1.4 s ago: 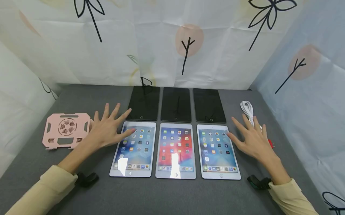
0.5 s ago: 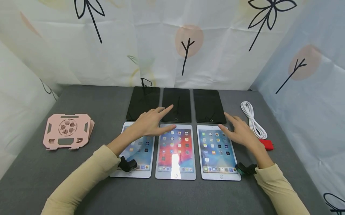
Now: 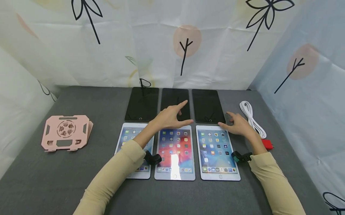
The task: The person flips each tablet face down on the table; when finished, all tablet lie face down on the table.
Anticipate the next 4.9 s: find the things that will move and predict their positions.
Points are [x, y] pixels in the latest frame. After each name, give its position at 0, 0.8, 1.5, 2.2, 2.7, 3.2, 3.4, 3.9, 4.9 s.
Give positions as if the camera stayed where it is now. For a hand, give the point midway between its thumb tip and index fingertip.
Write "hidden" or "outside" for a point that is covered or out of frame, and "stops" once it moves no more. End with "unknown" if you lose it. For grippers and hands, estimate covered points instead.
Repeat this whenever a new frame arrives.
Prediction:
black and gray tablet: [208, 106] [208, 106] [208, 106] [208, 106] [208, 104] [209, 102] [211, 101] [213, 99] [213, 97]
left hand: [189, 111] [197, 113] [198, 115] [198, 116] [198, 116] [200, 115] [201, 115] [205, 115] [210, 116]
right hand: [224, 118] [222, 119] [221, 117] [220, 117] [221, 113] [222, 110] [222, 108] [225, 105] [222, 102]

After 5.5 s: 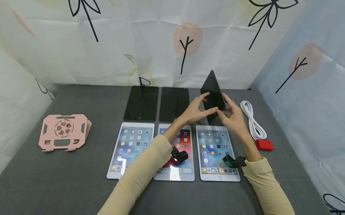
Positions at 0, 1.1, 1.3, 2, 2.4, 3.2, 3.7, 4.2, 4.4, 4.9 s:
black and gray tablet: [213, 97] [203, 97] [202, 98] [200, 98] [204, 101] [208, 104] stops
left hand: [212, 102] [205, 97] [203, 96] [197, 98] [196, 103] [198, 110] stops
right hand: [220, 102] [207, 116] [207, 116] [207, 118] [213, 117] [220, 118] stops

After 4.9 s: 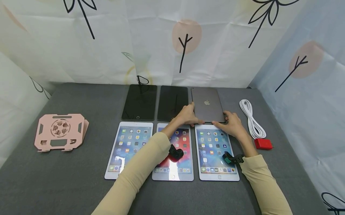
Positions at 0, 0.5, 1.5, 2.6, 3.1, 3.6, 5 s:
left hand: [198, 111] [198, 111] [183, 107] [161, 111] [161, 112] [161, 112] [164, 111]
right hand: [219, 117] [219, 117] [196, 109] [185, 114] [184, 115] [184, 115] [184, 111]

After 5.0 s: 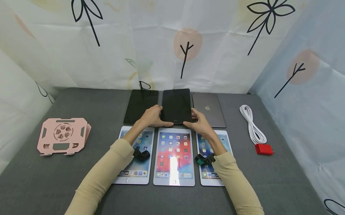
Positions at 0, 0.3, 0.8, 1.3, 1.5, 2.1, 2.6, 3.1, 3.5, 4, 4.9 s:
black and gray tablet: [176, 106] [179, 104] [183, 103] [188, 101] [189, 101] [192, 100] [191, 99] [190, 99] [187, 99] [181, 100] [174, 105]
left hand: [166, 116] [168, 116] [172, 116] [179, 116] [182, 116] [187, 117] [187, 117] [185, 102] [186, 101] [182, 101] [164, 107]
right hand: [185, 115] [187, 112] [189, 110] [193, 108] [195, 107] [198, 106] [195, 106] [192, 104] [186, 114] [184, 118] [183, 120]

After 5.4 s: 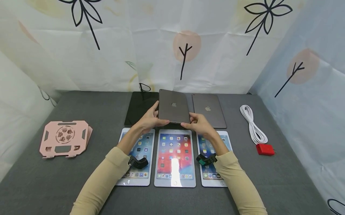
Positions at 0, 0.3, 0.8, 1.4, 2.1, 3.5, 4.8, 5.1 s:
left hand: [161, 111] [164, 111] [166, 112] [165, 114] [165, 115] [164, 116] [130, 115] [131, 117]
right hand: [185, 118] [188, 118] [188, 120] [188, 121] [187, 122] [185, 122] [152, 120] [152, 119]

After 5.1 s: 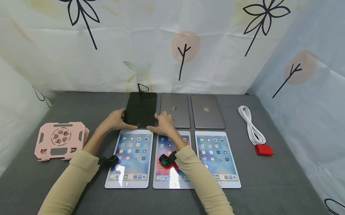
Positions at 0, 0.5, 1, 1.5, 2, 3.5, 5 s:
black and gray tablet: [140, 109] [140, 110] [140, 108] [141, 108] [142, 107] [164, 105] [159, 102]
left hand: [129, 118] [130, 118] [129, 114] [129, 114] [131, 113] [153, 115] [156, 119]
right hand: [150, 120] [150, 120] [151, 120] [152, 116] [151, 115] [170, 109] [161, 105]

